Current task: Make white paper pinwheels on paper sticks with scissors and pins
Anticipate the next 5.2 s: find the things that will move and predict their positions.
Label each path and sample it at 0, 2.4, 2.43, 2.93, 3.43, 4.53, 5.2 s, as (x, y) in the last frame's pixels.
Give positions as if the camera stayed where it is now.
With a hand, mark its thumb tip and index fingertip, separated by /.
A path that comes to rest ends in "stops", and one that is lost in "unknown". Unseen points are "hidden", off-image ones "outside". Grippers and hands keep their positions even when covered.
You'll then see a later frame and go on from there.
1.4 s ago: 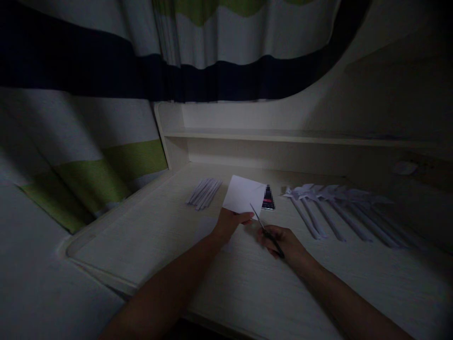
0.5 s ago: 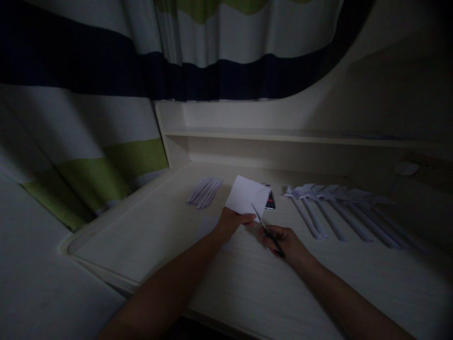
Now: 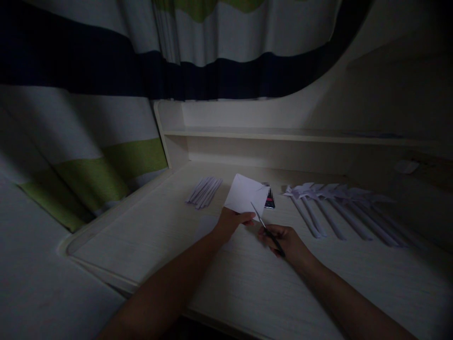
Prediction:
white pinwheel paper: (247, 196) (210, 190) (209, 190) (207, 189) (203, 190) (233, 198) (258, 218)
black-handled scissors: (266, 230) (255, 228) (254, 226) (240, 209) (240, 202) (245, 195) (245, 195)
right hand: (259, 237)/(259, 236) (260, 232)/(259, 232) (259, 231)/(258, 232) (243, 214)/(244, 214) (243, 205)/(243, 207) (281, 216)/(277, 216) (280, 214)/(274, 213)

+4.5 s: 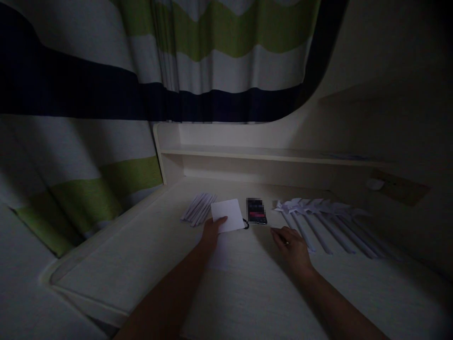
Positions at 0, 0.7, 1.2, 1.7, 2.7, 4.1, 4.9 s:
white pinwheel paper: (228, 215) (252, 235) (253, 238) (252, 239) (253, 240) (258, 244) (256, 244)
left hand: (226, 218)/(227, 215) (250, 236)/(253, 233) (251, 239)/(254, 236) unknown
right hand: (273, 233)/(270, 233) (272, 232)/(267, 230) (270, 238)/(266, 231) (267, 244)/(260, 235) (267, 248)/(256, 241) (261, 242)/(266, 245) (263, 236)/(262, 241)

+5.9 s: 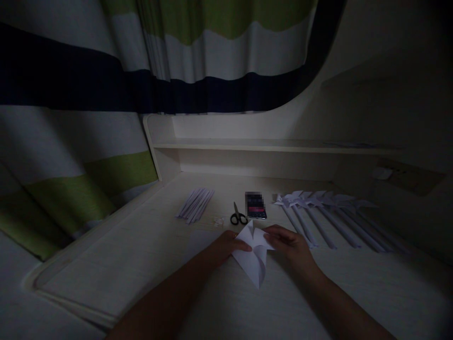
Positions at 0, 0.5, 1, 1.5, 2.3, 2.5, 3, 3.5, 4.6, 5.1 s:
white pinwheel paper: (253, 251) (252, 254) (252, 255) (253, 255) (253, 254) (253, 255) (254, 255) (252, 255) (254, 249) (255, 236)
left hand: (250, 251)/(253, 249) (249, 253)/(250, 251) (249, 252)/(251, 249) (250, 254)/(252, 250) (252, 253)/(252, 250) (251, 253)/(252, 250) (252, 253)/(252, 249) (252, 255)/(252, 250) (254, 247)/(252, 240) (255, 242)/(256, 239)
right hand: (265, 237)/(262, 235) (265, 250)/(255, 247) (261, 249)/(254, 246) (257, 248)/(254, 247) (256, 249)/(253, 247) (257, 248)/(253, 246) (256, 249)/(251, 245) (254, 250)/(249, 246) (259, 250)/(258, 250) (259, 240)/(258, 240)

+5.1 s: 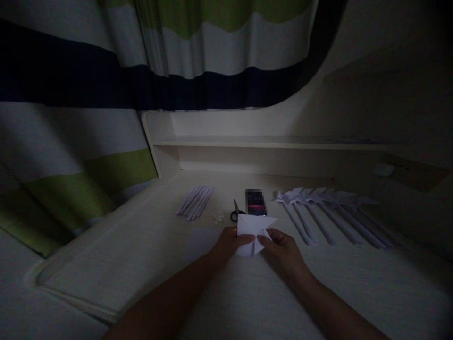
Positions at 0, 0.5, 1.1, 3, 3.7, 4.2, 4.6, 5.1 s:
white pinwheel paper: (255, 233) (253, 236) (257, 256) (253, 255) (256, 258) (256, 245) (258, 231) (257, 231)
left hand: (255, 239)/(256, 236) (252, 240)/(253, 237) (256, 261)/(257, 256) (254, 253)/(254, 249) (256, 261)/(253, 259) (254, 244)/(253, 240) (256, 236)/(259, 233) (256, 237)/(256, 235)
right hand: (258, 237)/(258, 237) (270, 223)/(265, 231) (259, 240)/(257, 236) (266, 252)/(249, 254) (260, 259)/(257, 259) (261, 248)/(262, 251) (262, 235)/(260, 235) (257, 236)/(256, 236)

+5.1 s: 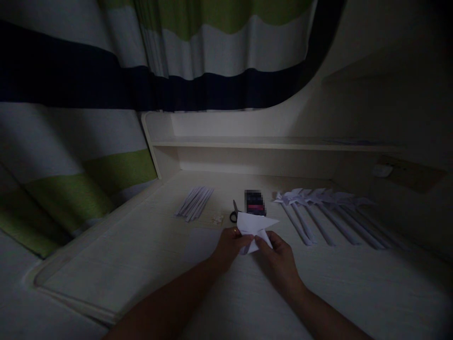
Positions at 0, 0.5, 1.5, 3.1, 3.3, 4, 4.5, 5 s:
white pinwheel paper: (256, 231) (260, 251) (255, 255) (255, 253) (253, 248) (252, 240) (252, 240) (255, 256)
left hand: (255, 238)/(255, 236) (256, 254)/(254, 255) (255, 255)/(255, 254) (254, 256)/(252, 256) (252, 246)/(254, 246) (252, 239)/(252, 240) (253, 240)/(248, 233) (251, 261)/(253, 227)
right hand: (256, 237)/(255, 237) (273, 225)/(270, 224) (267, 251)/(253, 251) (262, 252)/(253, 254) (268, 248)/(252, 247) (254, 238)/(256, 240) (256, 240)/(256, 242) (258, 257)/(259, 259)

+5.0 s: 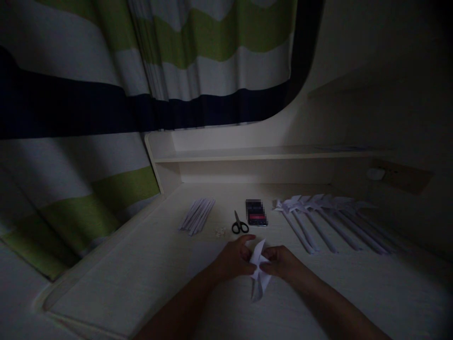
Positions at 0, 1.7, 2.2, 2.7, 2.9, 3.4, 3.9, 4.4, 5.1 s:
white pinwheel paper: (258, 267) hidden hidden hidden (231, 228) (246, 238) (249, 241) stops
black-handled scissors: (239, 223) hidden (244, 251) (273, 239) (281, 233) (276, 245) (272, 249) (269, 248) (267, 258)

